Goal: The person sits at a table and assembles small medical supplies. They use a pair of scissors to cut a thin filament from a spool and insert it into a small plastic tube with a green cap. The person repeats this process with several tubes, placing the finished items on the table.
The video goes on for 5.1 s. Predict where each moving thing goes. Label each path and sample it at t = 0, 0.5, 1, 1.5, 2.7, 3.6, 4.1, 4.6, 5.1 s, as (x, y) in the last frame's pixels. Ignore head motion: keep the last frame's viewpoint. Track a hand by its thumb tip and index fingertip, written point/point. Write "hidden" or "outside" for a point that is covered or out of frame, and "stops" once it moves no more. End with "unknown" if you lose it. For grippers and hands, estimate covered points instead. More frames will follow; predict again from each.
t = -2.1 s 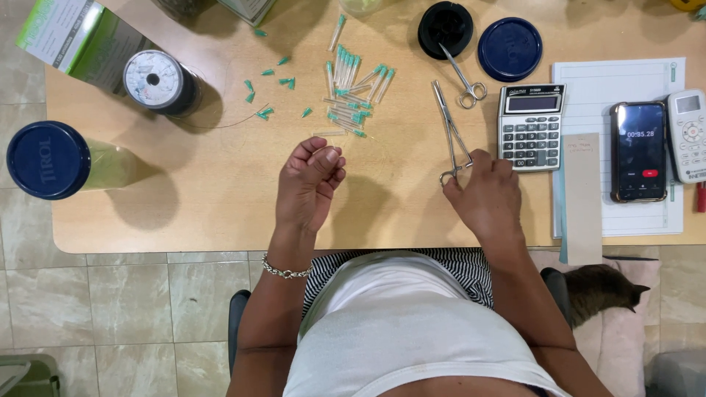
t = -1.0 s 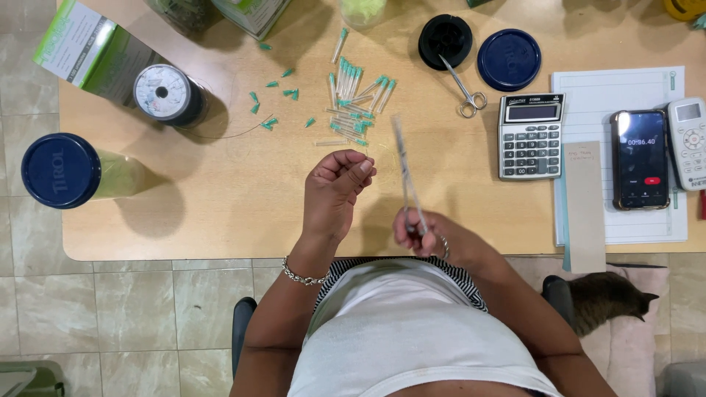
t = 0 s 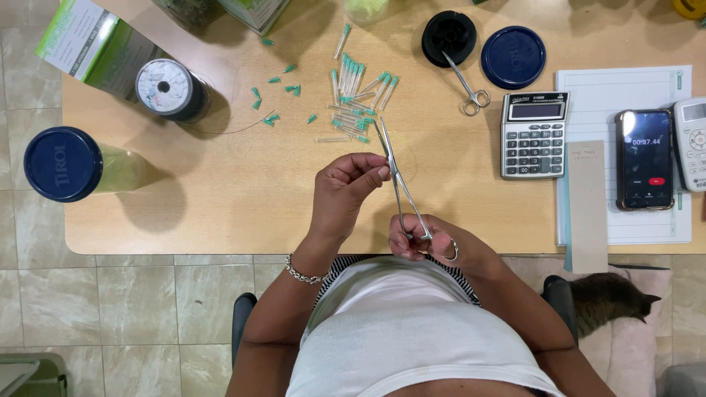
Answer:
long steel forceps: (402, 187) (404, 188) (404, 189) (402, 189) (402, 188) (401, 185) (399, 186) (406, 205) (413, 202)
needle with thin yellow-green filament: (390, 157) (390, 158) (390, 160) (388, 160) (382, 156) (385, 160) (384, 161) (371, 160) (378, 162)
left hand: (388, 171)/(383, 161) (388, 171)/(384, 162) (383, 170)/(383, 164) (382, 171)/(382, 163) (384, 163)/(379, 158) (380, 168)/(380, 160) (380, 170)/(379, 161) (364, 167)/(365, 157) (372, 177)/(373, 167)
right hand: (451, 239)/(402, 247) (445, 240)/(408, 251) (448, 234)/(413, 251) (424, 240)/(416, 251) (459, 236)/(397, 254) (445, 227)/(407, 250) (433, 225)/(412, 250) (424, 268)/(431, 256) (426, 261)/(445, 247)

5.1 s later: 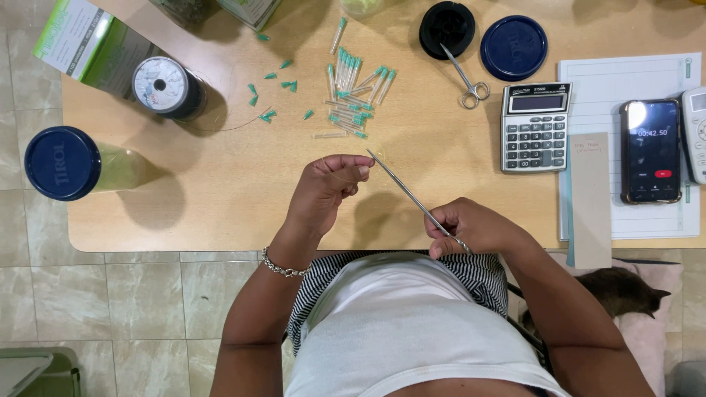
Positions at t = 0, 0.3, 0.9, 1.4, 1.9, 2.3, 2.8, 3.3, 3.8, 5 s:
long steel forceps: (411, 197) (413, 197) (413, 196) (412, 200) (411, 199) (443, 200) (448, 153) (445, 143) stops
needle with thin yellow-green filament: (376, 158) (376, 158) (378, 159) (378, 161) (379, 162) (366, 166) (345, 160) (370, 164) (376, 170) (378, 173)
left hand: (369, 172)/(370, 162) (371, 171)/(370, 160) (375, 171)/(373, 159) (375, 173)/(373, 161) (375, 173)/(373, 162) (354, 170)/(357, 154) (331, 156)/(336, 150) (357, 164)/(362, 159) (363, 180)/(369, 176) (366, 172)/(365, 155)
right hand: (426, 257)/(445, 242) (425, 254)/(442, 244) (424, 258)/(440, 243) (422, 253)/(444, 242) (424, 254)/(447, 240) (463, 253)/(477, 211) (458, 188)/(477, 171) (391, 173)/(391, 161) (388, 161)/(390, 165) (382, 180)/(382, 181)

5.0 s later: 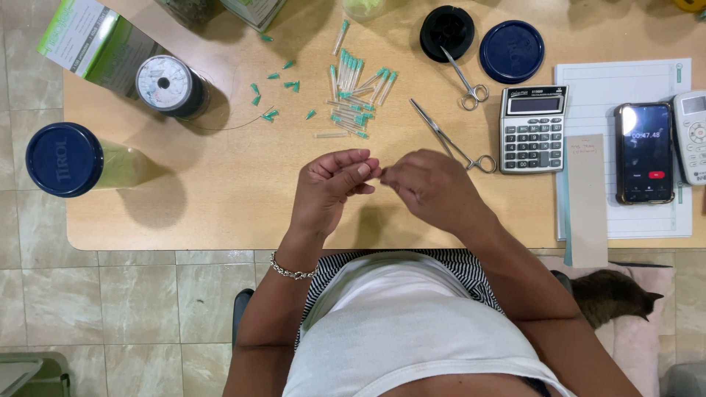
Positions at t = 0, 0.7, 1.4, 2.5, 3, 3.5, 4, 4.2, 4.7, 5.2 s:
needle with thin yellow-green filament: (381, 171) (385, 184) (375, 171) (381, 165) (388, 172) (377, 193) (383, 177) (387, 175) (373, 178) (375, 180)
left hand: (369, 170)/(367, 154) (379, 200)/(384, 182) (365, 166)/(365, 145) (377, 172)/(375, 158) (380, 177)/(379, 157) (379, 202)/(369, 178) (385, 184)/(385, 171) (382, 179)/(383, 175) (380, 180)/(377, 179) (378, 187)/(379, 184)
right hand: (384, 177)/(384, 179) (389, 182)/(384, 182) (384, 182)/(383, 183) (391, 165)/(389, 171) (397, 170)/(399, 169) (385, 195)/(379, 190) (385, 172)/(388, 174) (393, 167)/(396, 172) (379, 199)/(374, 166) (381, 189)/(377, 182)

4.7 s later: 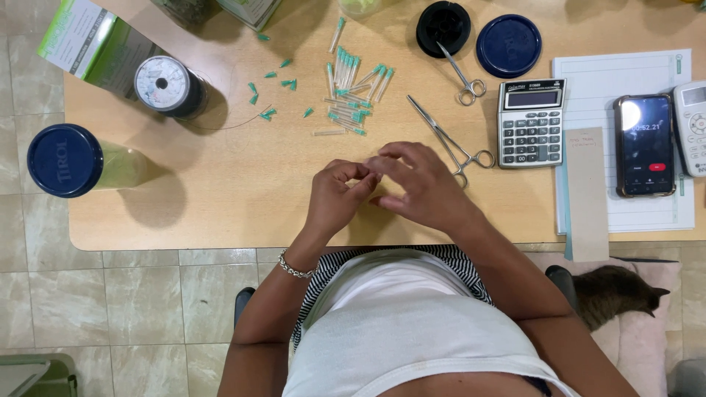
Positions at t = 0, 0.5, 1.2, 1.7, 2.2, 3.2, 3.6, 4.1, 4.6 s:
needle with thin yellow-green filament: (371, 174) (373, 176) (389, 175) (387, 167) (385, 172) (387, 172) (385, 174) (382, 177) (361, 150)
clear plastic needle cap: (329, 132) (329, 132) (336, 133) (366, 165) (372, 175) (373, 175) (376, 177) (376, 180) (356, 156)
left hand: (378, 177)/(375, 176) (376, 183)/(377, 181) (339, 144)/(333, 127) (360, 169)/(369, 167) (360, 174)/(370, 180) (361, 174)/(363, 188) (364, 175)/(373, 181) (367, 177)/(369, 188) (347, 162)/(363, 142)
right hand: (377, 195)/(371, 162) (379, 186)/(375, 178) (395, 175)/(395, 176) (398, 163)/(397, 166) (399, 165)/(395, 171) (398, 167)/(399, 174) (396, 169)/(395, 177) (385, 175)/(387, 170) (400, 173)/(399, 154)

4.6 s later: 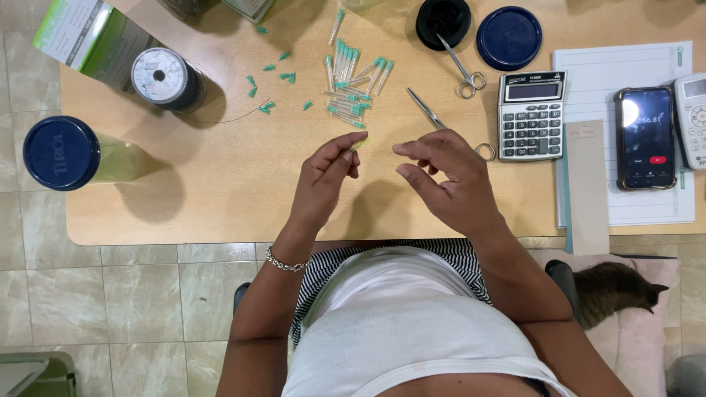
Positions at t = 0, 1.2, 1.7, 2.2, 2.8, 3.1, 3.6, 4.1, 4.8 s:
needle with thin yellow-green filament: (361, 143) (375, 171) (380, 168) (381, 168) (381, 161) (379, 144) hidden hidden hidden
clear plastic needle cap: (355, 148) (371, 172) (376, 170) (377, 170) (378, 162) (376, 145) hidden hidden hidden
needle with green hub: (340, 15) (340, 15) (340, 15) (340, 15) (340, 15) (340, 15) (340, 15) (352, 58) (370, 124)
clear plastic needle cap: (334, 31) (334, 31) (334, 31) (334, 31) (334, 31) (334, 31) (334, 31) (331, 33) (361, 131)
left hand: (347, 155)/(362, 135) (375, 181)/(375, 180) (370, 171)/(383, 166) (369, 170)/(377, 143) (369, 164)/(376, 138) (369, 148)/(373, 121) (347, 304)/(379, 296) (390, 275)/(394, 240) (358, 136)/(359, 133)
right hand: (400, 165)/(399, 145) (380, 182)/(382, 176) (385, 169)/(387, 164) (382, 170)/(383, 161) (386, 159)/(387, 158) (380, 141)/(383, 139) outside (342, 29)/(333, 19) (373, 124)/(372, 120)

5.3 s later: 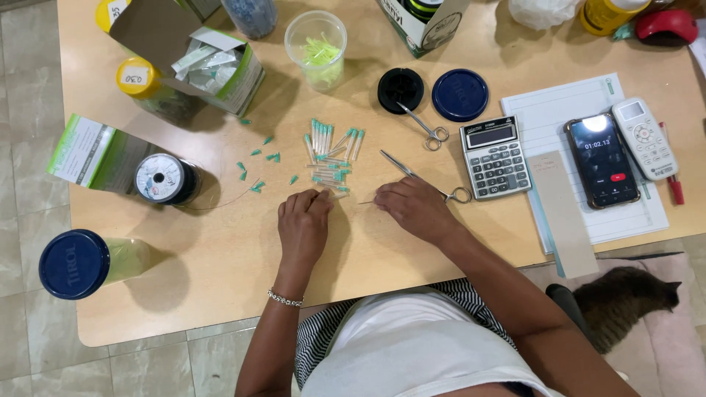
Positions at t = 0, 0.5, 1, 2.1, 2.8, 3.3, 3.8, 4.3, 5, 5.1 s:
small steel scissors: (425, 128) (405, 118) (417, 142) stops
black spool of green line: (400, 90) (400, 90) (380, 92) (390, 209) (408, 233) (399, 223) (402, 233) (400, 232) (396, 234) (394, 232)
left hand: (328, 204)/(327, 193) (328, 206)/(319, 193) (328, 203)/(321, 188) (368, 232)/(378, 218) (383, 249)/(376, 226) (375, 247)/(378, 242) (371, 244)/(370, 238) (371, 247)/(375, 250) (362, 240)/(369, 245) (362, 235)/(365, 232)
right hand: (377, 204)/(380, 200) (407, 130)/(416, 124) (371, 116)/(381, 61) (385, 220)/(387, 196) (403, 246)/(416, 225) (393, 236)/(406, 223) (400, 248)/(414, 234) (399, 247)/(407, 230) (396, 245)/(400, 236) (390, 248)/(397, 236)

